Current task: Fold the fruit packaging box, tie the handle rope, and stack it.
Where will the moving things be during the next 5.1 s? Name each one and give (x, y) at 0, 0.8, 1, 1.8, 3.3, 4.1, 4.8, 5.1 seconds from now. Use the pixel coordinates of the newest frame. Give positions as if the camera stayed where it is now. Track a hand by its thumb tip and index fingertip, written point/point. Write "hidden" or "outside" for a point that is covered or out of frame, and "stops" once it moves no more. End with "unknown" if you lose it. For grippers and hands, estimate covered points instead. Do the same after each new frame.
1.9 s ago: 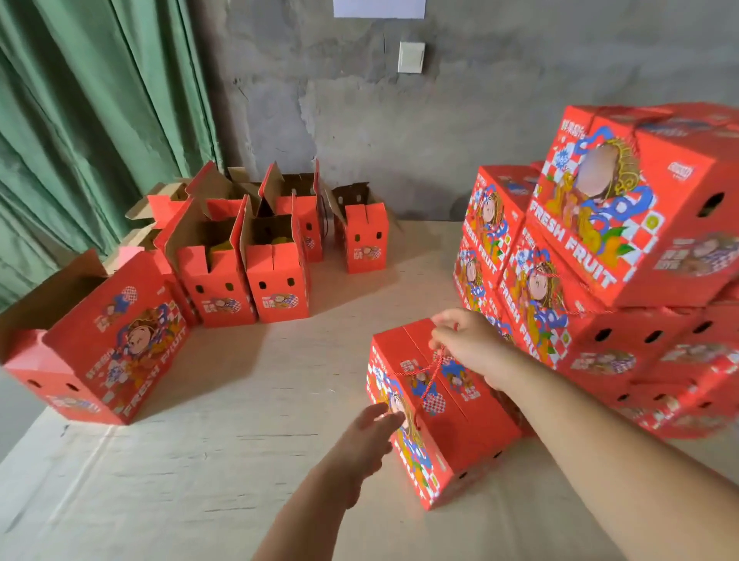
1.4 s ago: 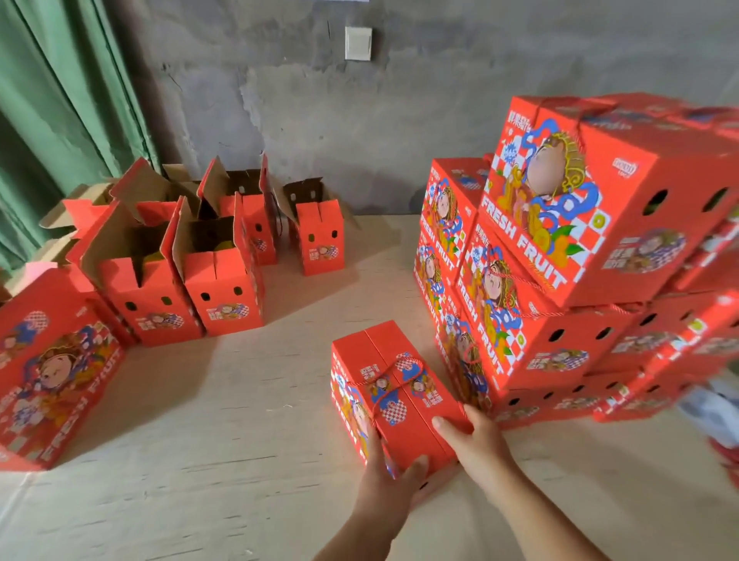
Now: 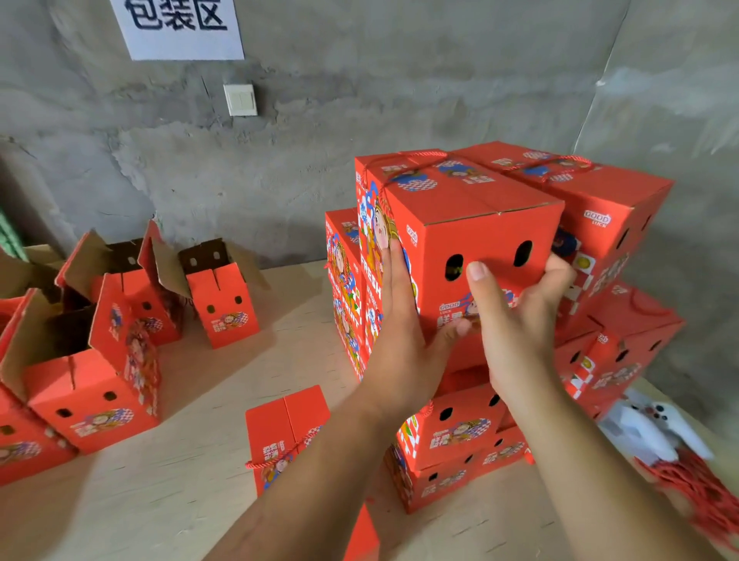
closed red fruit box with rope handles: (294, 463) (294, 463) (294, 463) (294, 463) (487, 292) (453, 280) (472, 267) (472, 267)
closed red fruit box with rope handles: (450, 249) (397, 189) (400, 198) (366, 192) stops
left hand: (458, 315)/(398, 241) (403, 243)/(366, 192) (402, 249)/(371, 206) (291, 505)/(248, 513) (592, 267)/(491, 218) (538, 259)/(479, 222) (205, 481)/(211, 441) (8, 501)/(27, 462)
right hand: (476, 263)/(524, 248) (405, 212)/(454, 193) (407, 228)/(461, 209) (316, 487)/(344, 445) (634, 234)/(608, 211) (632, 233)/(601, 209) (217, 484)/(191, 431) (30, 505)/(16, 449)

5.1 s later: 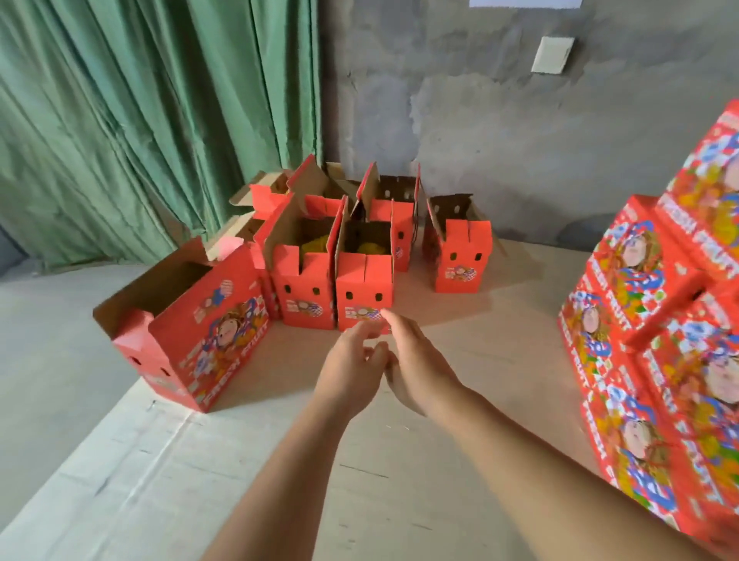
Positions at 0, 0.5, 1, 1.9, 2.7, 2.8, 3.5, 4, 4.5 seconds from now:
red fruit box with yellow netted fruit: (365, 272) (365, 272) (372, 271) (533, 493) (594, 560) (601, 560) (591, 558) outside outside
left hand: (381, 345)/(390, 324) (349, 290)/(345, 268) (358, 317)/(355, 286) (456, 420)/(438, 388) (527, 530)/(513, 537) (532, 532)/(510, 529) (560, 550)/(531, 499) (553, 547)/(505, 501) (572, 533)/(543, 478)
right hand: (388, 355)/(383, 311) (350, 278)/(364, 276) (382, 298)/(383, 301) outside outside/(661, 540) (724, 560)/(704, 536) outside/(665, 544) (638, 543)/(636, 504) (634, 555)/(611, 482)

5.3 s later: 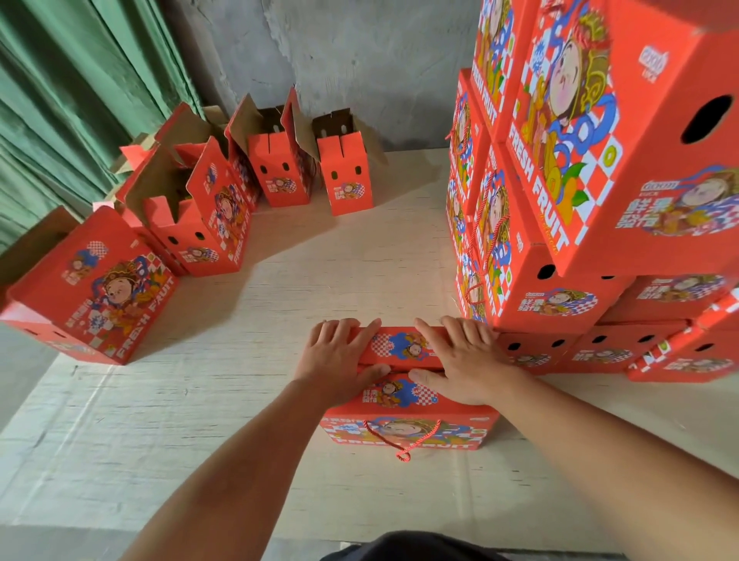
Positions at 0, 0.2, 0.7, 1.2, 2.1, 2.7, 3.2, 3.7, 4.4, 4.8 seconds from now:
left hand: (389, 361)/(374, 317) (379, 362)/(357, 335) (395, 419)/(372, 361) (394, 424)/(371, 363) (390, 394)/(356, 373) (376, 368)/(362, 324) (381, 364)/(371, 320) (385, 369)/(373, 319) (373, 390)/(363, 358) (375, 338)/(371, 324)
right hand: (413, 367)/(420, 315) (423, 368)/(436, 325) (419, 403)/(428, 354) (406, 421)/(429, 365) (417, 362)/(427, 321) (416, 367)/(424, 317) (423, 361)/(428, 324) (419, 371)/(422, 320) (412, 400)/(422, 385) (391, 421)/(415, 360)

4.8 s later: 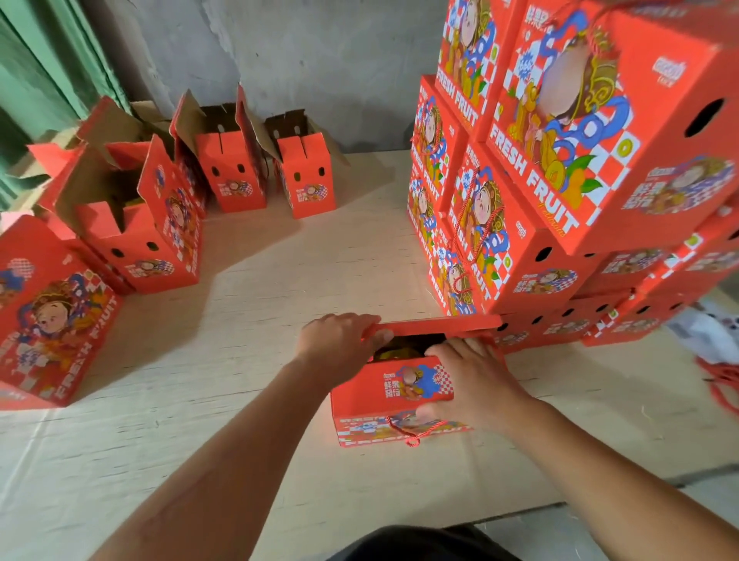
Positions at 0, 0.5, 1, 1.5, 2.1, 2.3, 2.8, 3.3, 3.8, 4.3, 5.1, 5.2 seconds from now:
red fruit box with yellow netted fruit: (410, 382) (412, 381) (411, 378) (381, 392) (386, 384) (385, 381) (390, 381) (392, 382) (379, 382) (378, 397) (391, 404) (389, 404)
left hand: (392, 332)/(377, 320) (393, 349)/(384, 317) (356, 308)/(325, 330) (294, 394)/(308, 414) (306, 399)/(315, 393) (307, 393)/(314, 381) (369, 397)/(333, 341) (385, 382)/(350, 327) (394, 384)/(349, 334) (336, 439)/(355, 353) (354, 363)/(324, 346) (364, 358)/(344, 316)
right hand: (416, 411)/(426, 351) (419, 412)/(429, 358) (472, 439)/(465, 417) (411, 397)/(417, 367) (357, 352)/(377, 331) (371, 314)/(365, 303) (401, 340)/(397, 318) (447, 357)/(447, 333) (388, 405)/(399, 354) (394, 405)/(405, 348) (422, 394)/(424, 348) (421, 393)/(424, 346)

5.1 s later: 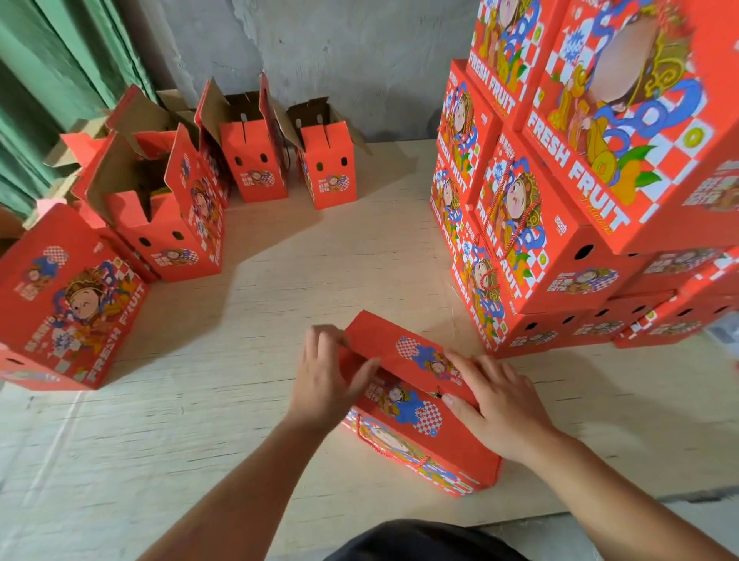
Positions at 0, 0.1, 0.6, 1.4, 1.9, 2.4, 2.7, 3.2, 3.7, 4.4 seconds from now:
left hand: (379, 360)/(348, 341) (389, 355)/(369, 311) (398, 364)/(403, 316) (368, 379)/(316, 358) (389, 349)/(386, 334) (387, 371)/(382, 359) (382, 369)/(376, 354) (373, 333)/(388, 373) (416, 404)/(382, 358) (429, 409)/(386, 355)
right hand: (449, 394)/(450, 347) (448, 393)/(450, 344) (448, 386)/(450, 337) (445, 376)/(455, 351) (430, 371)/(453, 332) (426, 389)/(451, 352) (427, 384)/(455, 342) (466, 369)/(461, 369) (424, 417)/(434, 363) (410, 316)/(415, 302)

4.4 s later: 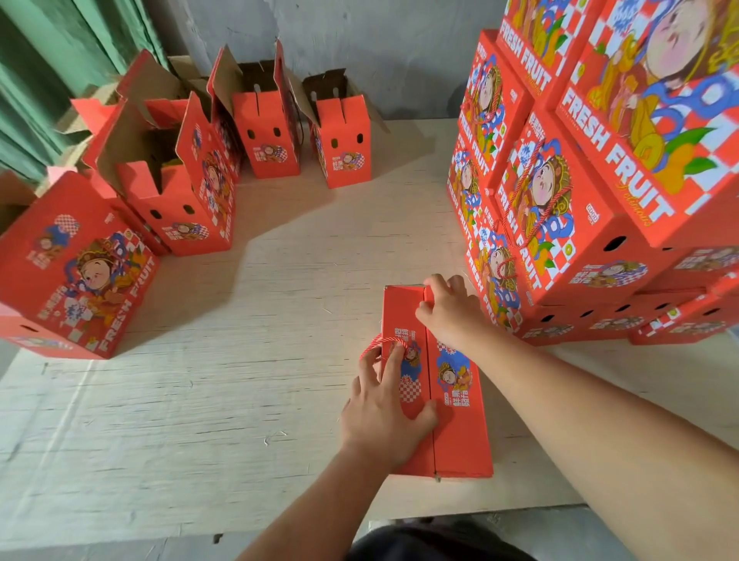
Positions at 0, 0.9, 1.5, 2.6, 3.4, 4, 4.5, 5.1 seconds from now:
red fruit box with yellow netted fruit: (433, 382) (427, 380) (430, 381) (431, 380) (432, 383) (432, 392) (438, 345) (439, 333)
left hand: (439, 397)/(397, 341) (421, 349)/(421, 329) (368, 417)/(433, 373) (375, 421)/(427, 340) (363, 334)/(356, 325) (341, 267)/(340, 243) (448, 412)/(401, 341) (425, 386)/(395, 337)
right hand: (423, 302)/(428, 287) (432, 388)/(442, 340) (438, 397)/(447, 341) (427, 373)/(453, 333) (474, 380)/(467, 392) (451, 292)/(463, 311) (449, 279)/(438, 289) (423, 309)/(419, 270)

